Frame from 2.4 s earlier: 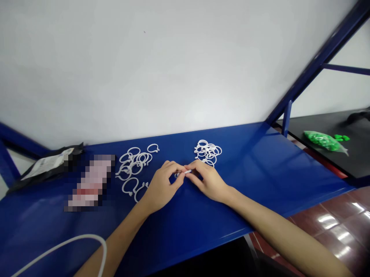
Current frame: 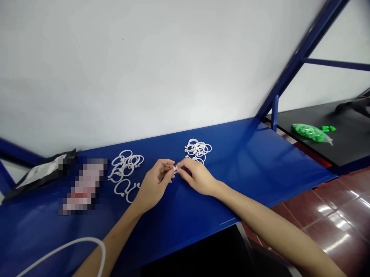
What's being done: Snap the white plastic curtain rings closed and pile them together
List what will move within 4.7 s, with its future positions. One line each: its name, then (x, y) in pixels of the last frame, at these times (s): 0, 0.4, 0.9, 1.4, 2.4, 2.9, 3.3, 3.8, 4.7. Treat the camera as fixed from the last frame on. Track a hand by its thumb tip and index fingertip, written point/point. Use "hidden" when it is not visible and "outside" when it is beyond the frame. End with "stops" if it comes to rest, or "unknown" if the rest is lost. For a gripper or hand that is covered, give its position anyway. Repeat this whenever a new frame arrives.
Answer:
white plastic curtain ring: (175, 169) (176, 173) (183, 163) (209, 147) (209, 150) (209, 150) hidden hidden hidden
white plastic curtain ring: hidden hidden hidden hidden (173, 177) (176, 175) (191, 157) (206, 150) hidden
left hand: (173, 168)/(174, 164) (174, 170)/(174, 173) (172, 172)/(172, 164) (170, 181)/(176, 172) (171, 171)/(172, 163) (171, 172)/(173, 176) (164, 165)/(167, 159) (144, 161)/(142, 163) (172, 176)/(175, 181)
right hand: (178, 170)/(175, 170) (177, 172)/(176, 175) (183, 163)/(185, 165) (208, 141)/(211, 148) (175, 174)/(176, 174) (177, 174)/(178, 176) (184, 160)/(188, 165) (203, 147)/(208, 153) (175, 178)/(173, 175)

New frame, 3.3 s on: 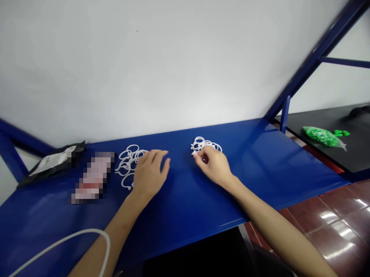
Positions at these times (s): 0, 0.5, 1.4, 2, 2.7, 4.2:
white plastic curtain ring: (198, 155) (213, 149) hidden hidden hidden hidden
white plastic curtain ring: hidden hidden (179, 168) (181, 167) (180, 171) (210, 146)
left hand: (171, 162)/(173, 156) (150, 156)/(148, 159) (178, 173)/(181, 178) (177, 166)/(178, 163) (178, 167)/(179, 169) (171, 166)/(171, 167)
right hand: (191, 158)/(195, 162) (210, 145)/(214, 151) (181, 175)/(179, 172) (183, 170)/(183, 156) (183, 170)/(184, 172) (210, 148)/(206, 148)

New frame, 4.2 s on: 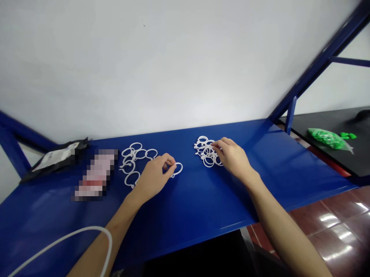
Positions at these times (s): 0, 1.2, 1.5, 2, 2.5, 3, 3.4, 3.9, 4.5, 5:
white plastic curtain ring: (176, 168) (187, 171) (187, 170) (192, 165) (222, 147) hidden hidden hidden hidden hidden
white plastic curtain ring: (151, 154) (151, 154) (151, 154) (151, 154) (156, 156) (181, 166) (186, 165) (185, 168) (192, 161) (222, 142)
white plastic curtain ring: (140, 154) (140, 154) (140, 154) (140, 154) (140, 154) (140, 154) (140, 154) (140, 154) (140, 154) (149, 155)
left hand: (174, 165)/(175, 166) (183, 164)/(185, 167) (185, 165)/(187, 165) (183, 164)/(185, 158) (158, 159)/(160, 156) (180, 164)/(184, 163) (184, 165)/(182, 160) (182, 165)/(182, 168) (172, 158)/(173, 155) (151, 156)/(148, 152)
right hand: (214, 148)/(211, 147) (190, 167)/(189, 169) (191, 169)/(189, 171) (195, 162)/(192, 162) (223, 145)/(223, 147) (199, 155)/(197, 154) (190, 164)/(188, 165) (190, 168)/(189, 169) (196, 158)/(194, 159) (221, 140)/(219, 141)

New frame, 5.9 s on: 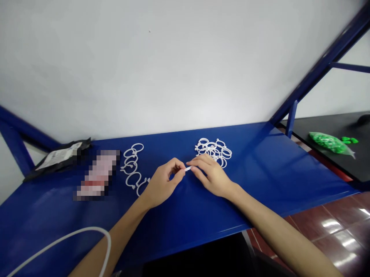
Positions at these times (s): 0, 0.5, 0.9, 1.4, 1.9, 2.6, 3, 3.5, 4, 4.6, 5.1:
white plastic curtain ring: (186, 169) (186, 167) (187, 167) (187, 171) (213, 147) hidden hidden hidden hidden hidden hidden
white plastic curtain ring: hidden hidden hidden hidden hidden hidden hidden (174, 160) (183, 166) (188, 171) (188, 173)
left hand: (185, 169)/(184, 173) (181, 163)/(182, 162) (184, 165)/(182, 166) (183, 170)/(184, 174) (156, 154)/(153, 147) (144, 155)/(147, 152) (145, 158)/(142, 158) (168, 156)/(169, 154) (179, 161)/(182, 164) (185, 169)/(185, 176) (184, 169)/(184, 178)
right hand: (193, 168)/(187, 166) (189, 176)/(186, 177) (192, 168)/(189, 164) (193, 171)/(189, 176) (212, 146)/(210, 144) (225, 143)/(224, 144) (209, 150)/(207, 152) (188, 172)/(186, 167) (190, 171)/(187, 169) (192, 168)/(188, 168) (193, 172)/(185, 170)

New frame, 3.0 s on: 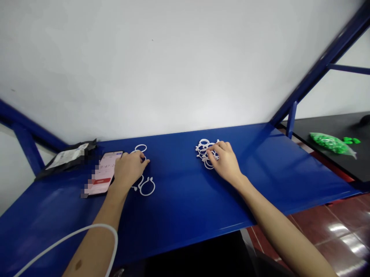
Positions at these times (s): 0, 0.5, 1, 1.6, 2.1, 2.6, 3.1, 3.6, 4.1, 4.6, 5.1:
white plastic curtain ring: hidden (175, 160) (184, 165) (189, 170) (188, 172) (221, 139) (217, 142) hidden hidden hidden hidden
white plastic curtain ring: hidden (162, 168) (161, 169) (160, 170) (160, 170) (163, 169) (169, 170) (182, 169) (188, 169) (190, 172) (223, 146)
left hand: (147, 159)/(144, 158) (170, 156)/(170, 154) (180, 161)/(182, 164) (185, 168)/(185, 175) (184, 169)/(185, 177) (164, 164)/(164, 161) (165, 165)/(167, 168) (178, 165)/(179, 167) (185, 165)/(185, 164) (187, 168)/(188, 168) (155, 171)/(162, 170)
right hand: (209, 150)/(207, 152) (188, 171)/(186, 166) (190, 170)/(187, 168) (193, 168)/(188, 167) (193, 171)/(185, 169) (221, 137)/(219, 136) (218, 139)/(217, 141) (190, 166)/(189, 159) (190, 167)/(188, 169) (191, 170)/(188, 172) (222, 143)/(221, 144)

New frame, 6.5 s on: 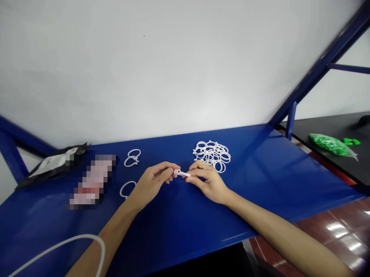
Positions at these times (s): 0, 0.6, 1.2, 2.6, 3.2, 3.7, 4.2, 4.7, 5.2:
white plastic curtain ring: (182, 174) (184, 176) (188, 180) hidden hidden hidden hidden hidden hidden
white plastic curtain ring: (128, 189) (128, 189) (128, 189) (176, 176) (186, 177) (186, 180) (188, 183) (223, 149) hidden
white plastic curtain ring: (131, 162) (131, 162) (131, 162) (131, 162) (131, 162) (131, 162) (131, 162) (143, 163) (158, 164)
white plastic curtain ring: (134, 154) (134, 154) (134, 154) (134, 154) (134, 154) (134, 154) (134, 154) (134, 154) (133, 167)
left hand: (174, 168)/(179, 170) (181, 174)/(183, 175) (182, 176)/(181, 175) (172, 171)/(171, 173) (181, 173)/(182, 174) (182, 176)/(185, 177) (185, 179)/(188, 183) (141, 163)/(138, 159) (161, 166)/(166, 164)
right hand: (187, 179)/(183, 178) (187, 177)/(185, 177) (188, 177)/(184, 176) (201, 161)/(201, 163) (190, 173)/(188, 173) (189, 178)/(187, 179) (192, 181)/(187, 181) (218, 147)/(217, 148) (213, 151)/(209, 150)

